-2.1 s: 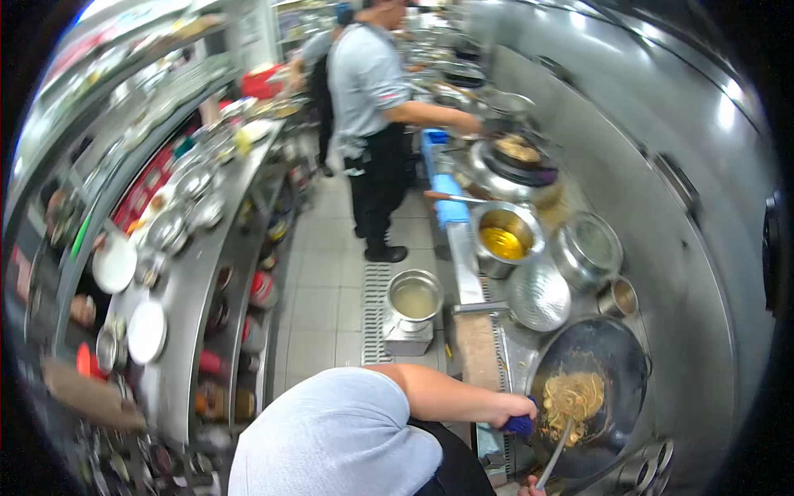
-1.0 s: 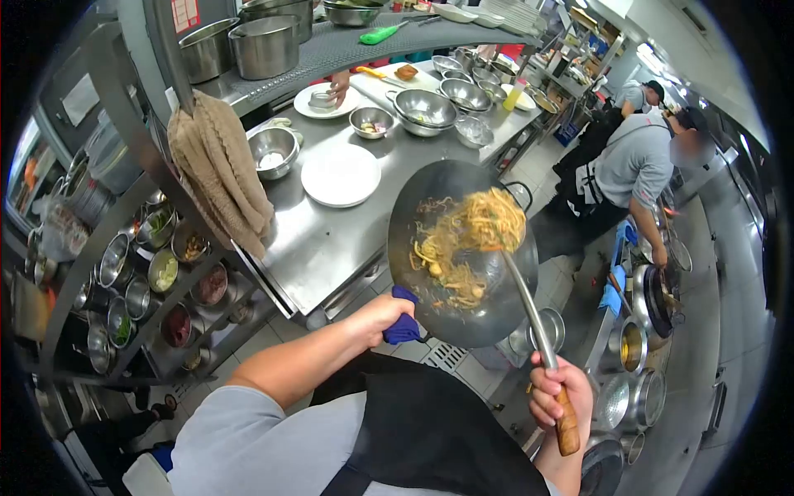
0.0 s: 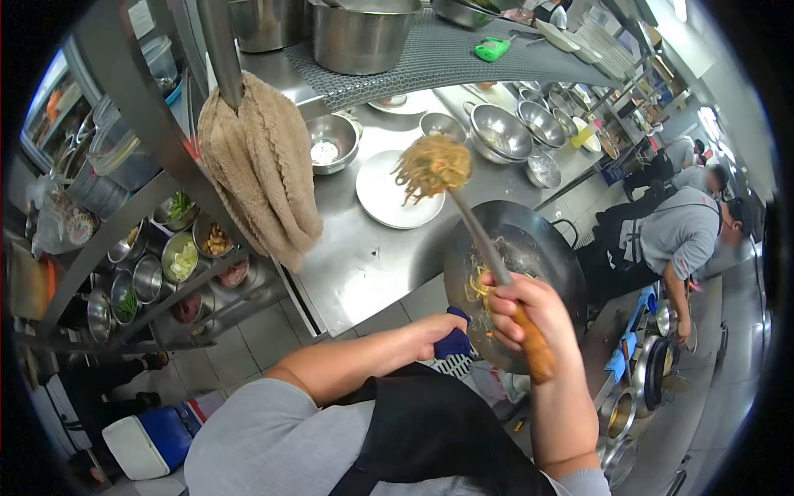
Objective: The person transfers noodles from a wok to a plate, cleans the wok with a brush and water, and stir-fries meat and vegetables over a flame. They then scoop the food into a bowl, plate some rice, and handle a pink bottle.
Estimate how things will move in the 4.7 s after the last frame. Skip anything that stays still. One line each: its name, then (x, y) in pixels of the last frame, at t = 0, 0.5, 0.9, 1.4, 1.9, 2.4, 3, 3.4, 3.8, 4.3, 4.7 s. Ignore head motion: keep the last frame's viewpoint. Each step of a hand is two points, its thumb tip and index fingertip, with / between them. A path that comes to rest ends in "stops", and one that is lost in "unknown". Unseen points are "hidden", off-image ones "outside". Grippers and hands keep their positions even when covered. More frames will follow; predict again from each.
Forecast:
steel ladle with wooden handle: (480, 238) (453, 239) (452, 233) (551, 277) (561, 336) (538, 343) (560, 367) (540, 344) (526, 339) (549, 378) (536, 334)
purple cloth: (454, 337) (447, 350) (447, 344) (443, 331) (453, 328) (464, 339) (451, 335) (474, 328) (458, 322) (457, 328) (455, 318)
left hand: (468, 329)/(471, 330) (460, 338)/(465, 339) (464, 331)/(464, 335) (457, 321)/(455, 323) (465, 317)/(465, 314) (469, 328)/(470, 323) (461, 326)/(461, 325) (481, 320)/(481, 318) (468, 313)/(471, 309) (466, 321)/(469, 315) (463, 310)/(465, 305)
right hand: (504, 287)/(489, 283) (459, 287)/(456, 285) (471, 295)/(478, 274) (545, 350)/(551, 326) (548, 404)/(559, 381) (543, 403)/(531, 390) (566, 417)/(554, 405) (542, 385)/(536, 377) (538, 396)/(520, 377) (558, 412)/(559, 413) (540, 422)/(522, 397)

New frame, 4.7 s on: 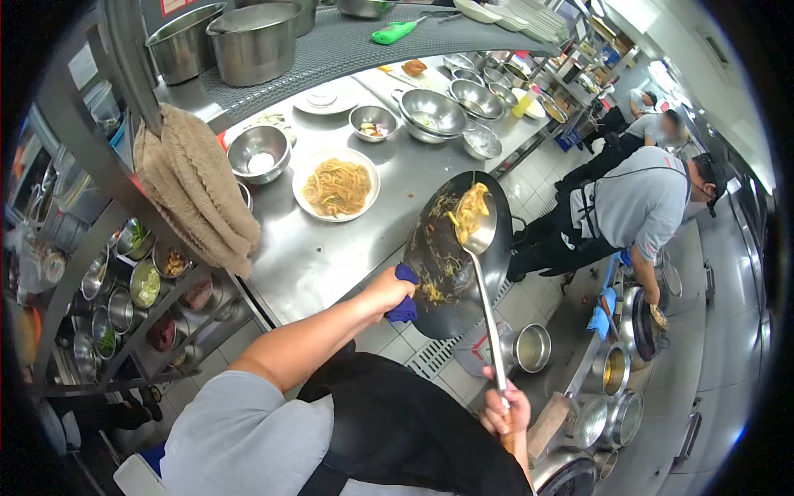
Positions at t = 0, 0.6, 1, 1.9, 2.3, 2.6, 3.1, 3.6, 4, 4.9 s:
black wok: (457, 254) (467, 247) (455, 251) (458, 276) (442, 268) (428, 256) (453, 280) (557, 403) (559, 495) outside
steel ladle with wooden handle: (485, 300) (506, 351) (496, 296) (384, 234) (389, 211) (402, 215) (469, 260) (530, 464) outside outside
purple cloth: (403, 299) (409, 298) (397, 296) (391, 331) (376, 324) (363, 322) (386, 332) (511, 427) (547, 485) (545, 473)
left hand: (410, 289)/(411, 284) (417, 289)/(418, 285) (405, 287)/(408, 283) (400, 319)/(403, 318) (387, 312)/(390, 312) (369, 311)/(370, 306) (397, 322)/(397, 319) (527, 425)/(524, 426) (556, 486)/(553, 486) (551, 481)/(545, 476)
right hand: (509, 390)/(485, 367) (522, 385)/(513, 379) (525, 384)/(499, 359) (399, 283)/(392, 272) (409, 265)/(413, 233) (430, 270)/(431, 235) (493, 349)/(477, 325) (499, 476)/(499, 482) outside outside

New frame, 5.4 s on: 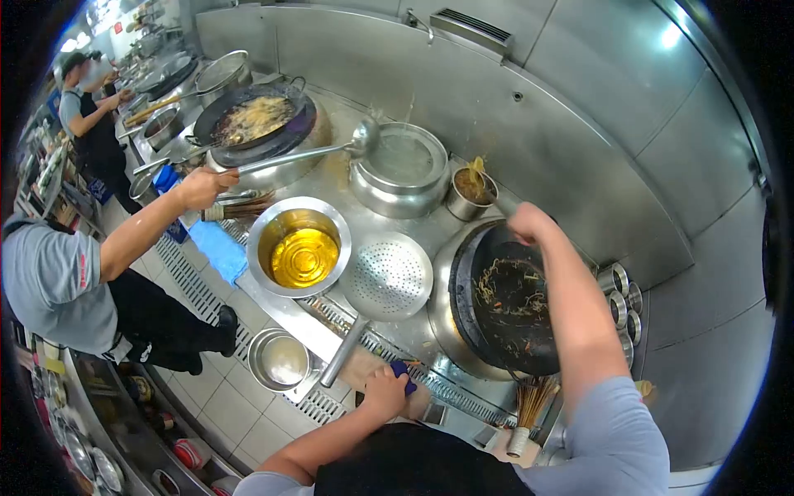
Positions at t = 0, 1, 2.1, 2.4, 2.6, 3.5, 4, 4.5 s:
steel ladle with wooden handle: (499, 203) (512, 230) (490, 201) (414, 201) (422, 197) (605, 292) (450, 200) (543, 243)
left hand: (401, 389)/(398, 381) (412, 444)/(414, 437) (329, 462)/(323, 456) (319, 492)/(313, 491) (317, 473)/(311, 472) (322, 424)/(315, 422) (315, 454)/(312, 455) (311, 467)/(308, 471)
right hand: (515, 217)/(520, 221) (533, 235)/(517, 239) (499, 228)/(503, 234) (432, 214)/(434, 217) (453, 191)/(440, 199) (587, 345)/(588, 336) (446, 217)/(449, 223) (546, 267)/(528, 265)

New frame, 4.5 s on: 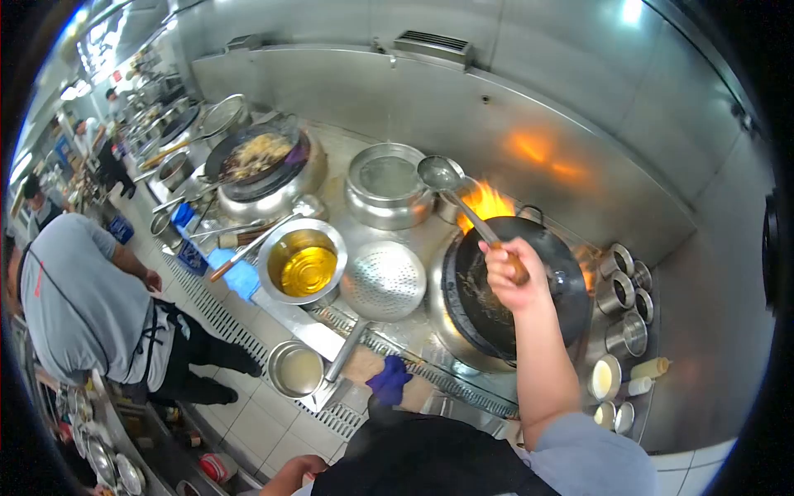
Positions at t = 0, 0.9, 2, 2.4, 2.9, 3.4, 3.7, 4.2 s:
steel ladle with wooden handle: (471, 216) (623, 391) (585, 399) stops
bamboo wok brush: (534, 405) (534, 405) (552, 398) (591, 375) (506, 264) (494, 313) (490, 261) (509, 299)
left hand: (328, 469)/(325, 474) (471, 417)/(466, 407) (470, 417)/(467, 407) (486, 395)/(494, 377) (504, 392)/(520, 365) (505, 384)/(518, 363) (519, 375)/(519, 368) (522, 371)/(513, 367)
right hand: (506, 245)/(488, 246) (555, 455)/(569, 447) (533, 428)/(555, 416) (579, 415)/(587, 406) (519, 296)/(520, 294) (522, 325)/(517, 311) (509, 286)/(509, 284) (527, 309)/(528, 302)

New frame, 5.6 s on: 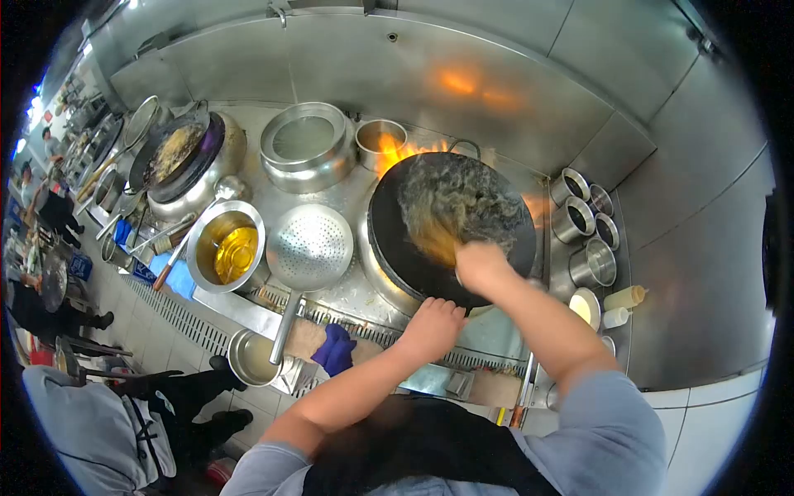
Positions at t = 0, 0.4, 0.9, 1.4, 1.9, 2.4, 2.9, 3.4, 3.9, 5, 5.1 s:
bamboo wok brush: (440, 243) (427, 215) (403, 212) (461, 200) (488, 205) (473, 235) (491, 218) (429, 222) (439, 189) (449, 186) (426, 209)
left hand: (461, 324)/(458, 312) (445, 339)/(457, 312) (446, 340)/(456, 313) (444, 343)/(456, 311) (443, 342)/(456, 310) (443, 341)/(454, 309) (440, 340)/(453, 309) (443, 343)/(455, 309) (442, 347)/(451, 312) (460, 318)/(443, 320) (461, 319)/(444, 320)
right hand: (469, 265)/(470, 263) (448, 237)/(452, 237) (427, 228)/(428, 217) (474, 232)/(477, 231) (494, 238)/(496, 239) (488, 258)/(491, 259) (501, 244)/(503, 245) (449, 243)/(451, 237) (438, 221)/(441, 213) (468, 218)/(467, 204) (450, 235)/(448, 220)

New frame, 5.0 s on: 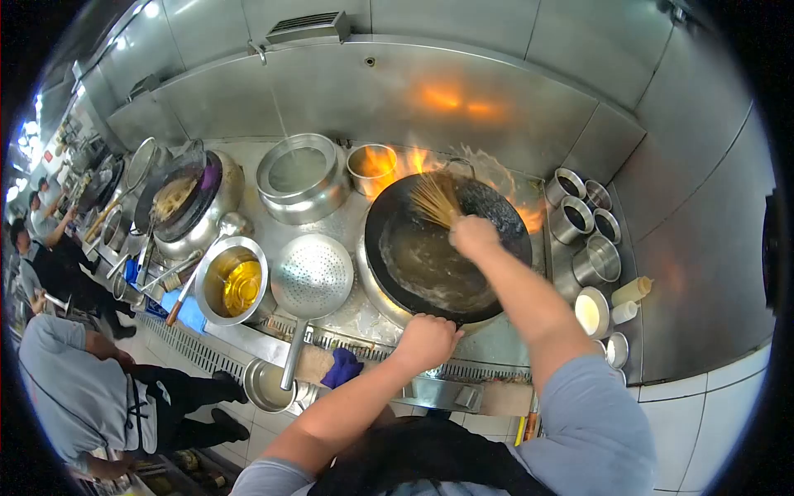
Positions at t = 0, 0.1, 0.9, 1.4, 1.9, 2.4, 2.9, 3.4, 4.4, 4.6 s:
black wok: (449, 246) (448, 246) (447, 248) (447, 248) (447, 248) (449, 248) (446, 259) (447, 264) (484, 263) (451, 271)
purple cloth: (342, 367) (342, 367) (347, 366) (346, 380) (391, 374) (426, 338) (405, 344) (403, 359) (448, 375) (415, 380)
bamboo wok brush: (439, 203) (417, 229) (467, 222) (460, 212) (509, 271) (511, 200) (484, 334) (506, 365) (500, 239) (474, 358)
left hand: (459, 333)/(443, 336) (460, 333)/(444, 335) (358, 384)/(342, 367) (332, 372)/(339, 362) (380, 358)/(403, 355) (421, 310)/(434, 324) (412, 330)/(412, 331) (415, 346)/(412, 343) (458, 377)/(451, 362) (421, 373)/(416, 359)
right hand: (461, 232)/(459, 219) (443, 252)/(440, 237) (480, 246)/(482, 239) (472, 246)/(471, 232) (533, 278)/(528, 266) (527, 236)/(532, 207) (502, 384)/(509, 348) (517, 410)/(525, 374) (489, 281)/(502, 247) (519, 365)/(496, 338)

